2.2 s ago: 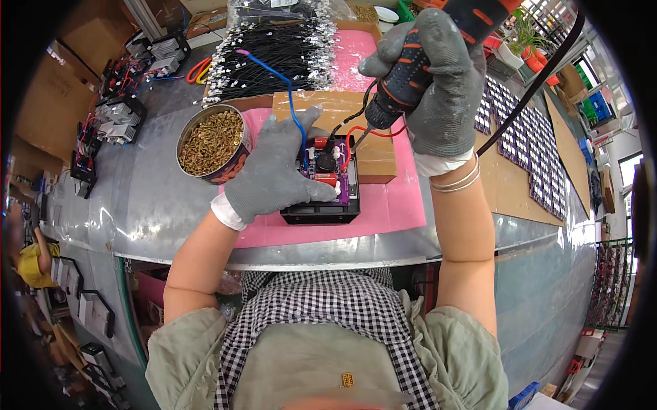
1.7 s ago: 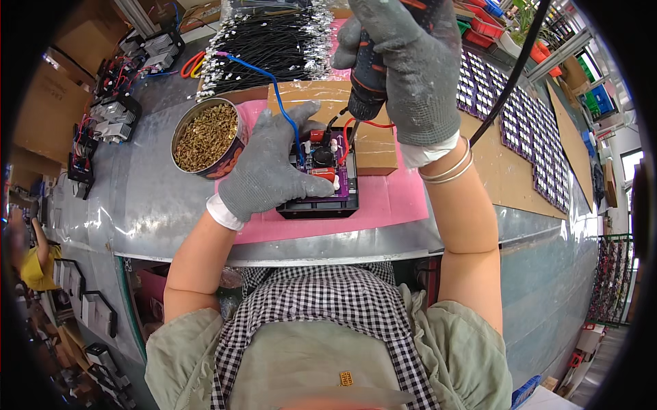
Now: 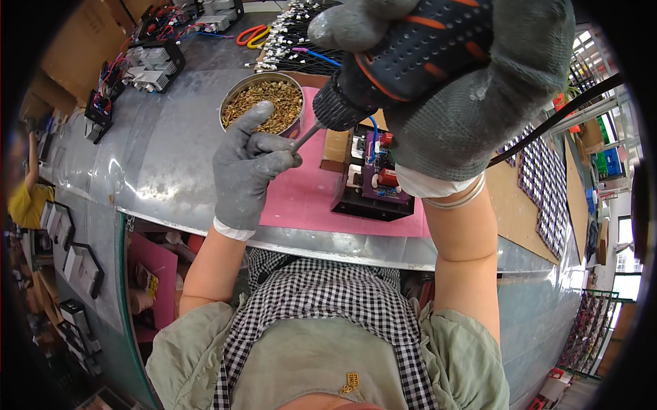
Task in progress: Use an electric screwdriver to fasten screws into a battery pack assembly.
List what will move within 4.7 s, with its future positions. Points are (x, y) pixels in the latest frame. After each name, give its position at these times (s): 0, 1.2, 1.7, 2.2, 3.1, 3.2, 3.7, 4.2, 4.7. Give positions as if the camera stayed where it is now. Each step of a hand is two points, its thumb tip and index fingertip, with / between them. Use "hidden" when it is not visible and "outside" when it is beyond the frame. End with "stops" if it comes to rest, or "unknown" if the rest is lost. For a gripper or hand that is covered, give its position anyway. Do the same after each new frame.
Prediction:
orange and black electric screwdriver: hidden hidden (476, 61) (434, 55) (408, 55) (438, 50) (494, 81) (519, 118) (539, 142)
small brass screw: (293, 152) (326, 147) (369, 137) hidden hidden hidden hidden hidden hidden
small brass screw: hidden hidden hidden hidden hidden (282, 123) (316, 161) (393, 187) (432, 189)
left hand: (288, 157)/(267, 107) (317, 157)/(300, 96) (341, 174)/(336, 83) (343, 194)/(373, 97) (266, 119)/(261, 111) (285, 131)/(279, 117) (315, 170)/(305, 139) (360, 200)/(351, 128) (370, 216)/(378, 137)

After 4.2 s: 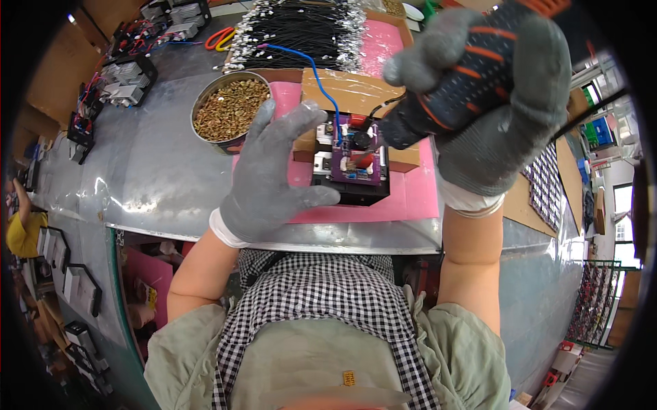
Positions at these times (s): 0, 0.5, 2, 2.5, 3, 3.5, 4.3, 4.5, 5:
orange and black electric screwdriver: (483, 72) (517, 104) (443, 36) (488, 35) (531, 55) (534, 68) (550, 92) (548, 87) (502, 62)
thin black wire with metal terminal: hidden hidden hidden hidden hidden hidden (303, 49) (263, 80) (286, 99)
small brass screw: (349, 164) (402, 165) hidden hidden hidden hidden hidden hidden hidden
small brass screw: hidden hidden (285, 156) (302, 160) (324, 159) (388, 121) (437, 127) (409, 141) (361, 136)
left hand: (336, 188)/(318, 114) (349, 203)/(348, 120) (280, 157)/(275, 139) (296, 163)/(295, 140) (315, 167)/(316, 138) (293, 132)/(300, 100) (296, 40)/(300, 35) (266, 87)/(266, 82) (291, 141)/(301, 126)
right hand: (591, 73)/(502, 28) (543, 92)/(492, 71) (562, 39)/(439, 7) unknown

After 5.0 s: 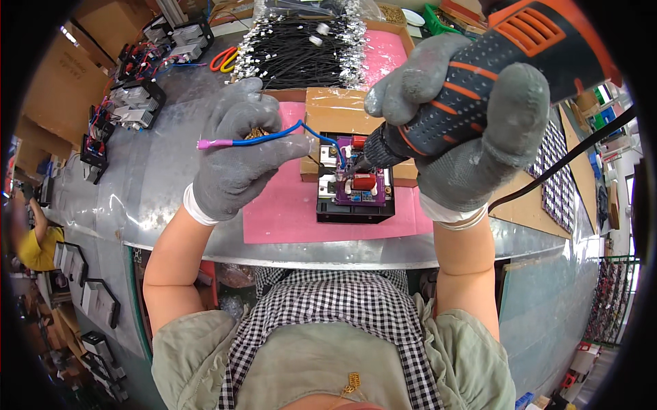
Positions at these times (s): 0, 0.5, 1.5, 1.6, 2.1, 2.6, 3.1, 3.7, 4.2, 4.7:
orange and black electric screwdriver: (483, 82) (473, 86) (415, 49) (412, 44) (435, 36) (421, 53) (491, 81) (497, 85) (524, 117) (529, 127)
thin black wire with metal terminal: (282, 128) (283, 107) (305, 132) (303, 130) (302, 121) (302, 121) (345, 114) stops
small brass screw: (340, 178) (333, 167) hidden hidden (336, 190) (329, 187) (331, 191) stops
left hand: (290, 168)/(298, 154) (294, 172)/(308, 164) (331, 215)/(339, 175) (331, 215)/(339, 174) (346, 224)/(326, 130) (348, 221)/(330, 133) (338, 220)/(322, 132) (339, 224)/(322, 132) (339, 219)/(325, 132) (341, 218)/(330, 134)
right hand: (562, 94)/(432, 80) (565, 80)/(440, 69) (289, 90)/(302, 113) (292, 86)/(304, 104) outside/(356, 18) (389, 13)/(362, 33) (517, 59)/(474, 60) (523, 73)/(441, 71) (549, 110)/(484, 67) (528, 114)/(463, 45)

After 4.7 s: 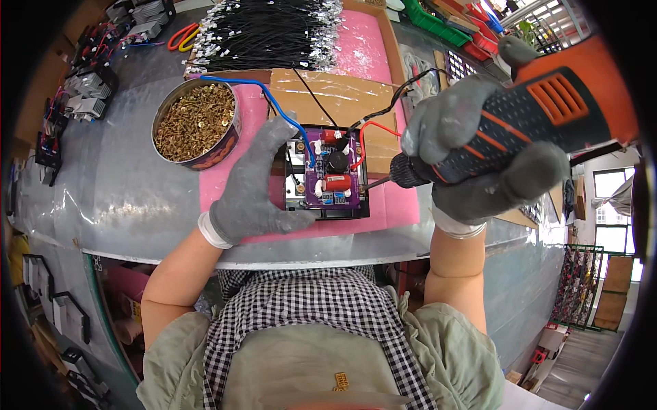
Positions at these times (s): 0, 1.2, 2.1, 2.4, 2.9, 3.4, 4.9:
orange and black electric screwdriver: (508, 123) (475, 57) stops
black battery pack assembly with purple circuit board: (326, 172) (67, 178) stops
thin black wire with metal terminal: (315, 98) (97, 213) hidden hidden hidden hidden hidden
left hand: (309, 216)/(298, 123) (167, 208)/(140, 189) (151, 171)/(140, 162) (151, 167)/(142, 160) (151, 167)/(143, 161) (153, 164)/(145, 157) (120, 167)/(114, 159)
right hand: (562, 146)/(477, 40) (434, 202)/(448, 194) (427, 172)/(439, 166) (432, 200)/(431, 200) (369, 198)/(370, 199) (372, 190)/(373, 179) (411, 196)/(409, 197)

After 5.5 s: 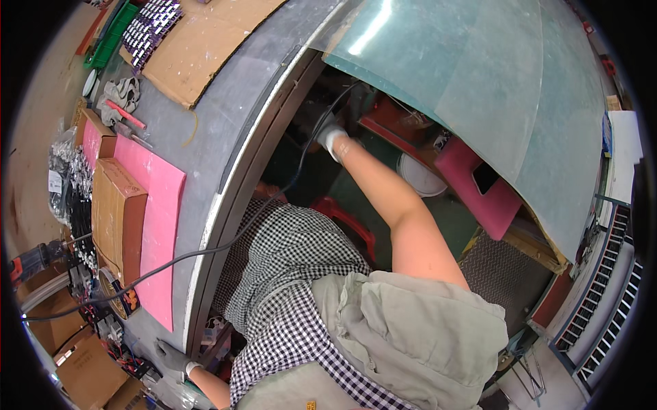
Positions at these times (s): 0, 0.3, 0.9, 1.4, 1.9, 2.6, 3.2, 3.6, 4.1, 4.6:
blue cord with metal clip: hidden (321, 179) (203, 330) (187, 353) (207, 300) (261, 271) (486, 264) stops
left hand: (157, 341)/(155, 340) (157, 341)/(152, 343) (252, 297)/(251, 290) (249, 288)/(244, 283) (262, 271)/(262, 265) (291, 269)/(291, 267) (204, 283)/(190, 266) (219, 300)/(211, 283) (234, 296)/(226, 278) (229, 290)/(222, 273)
right hand: (303, 116)/(300, 109) (335, 177)/(332, 171) (270, 275)/(265, 268) (255, 273)/(253, 266) (309, 227)/(305, 220) (319, 255)/(310, 250) (456, 98)/(471, 79) (498, 106)/(509, 89) (503, 112)/(513, 91) (498, 112)/(508, 89)

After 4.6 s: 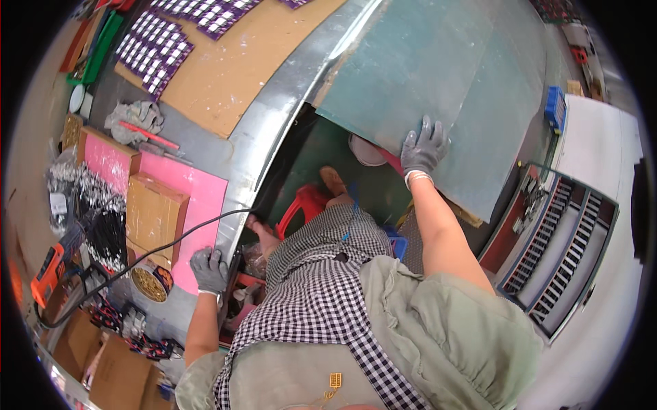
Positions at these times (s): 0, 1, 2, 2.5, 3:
left hand: (223, 260)/(216, 250) (223, 260)/(216, 249) (224, 260)/(217, 250) (224, 259)/(217, 250) (248, 223)/(242, 219)

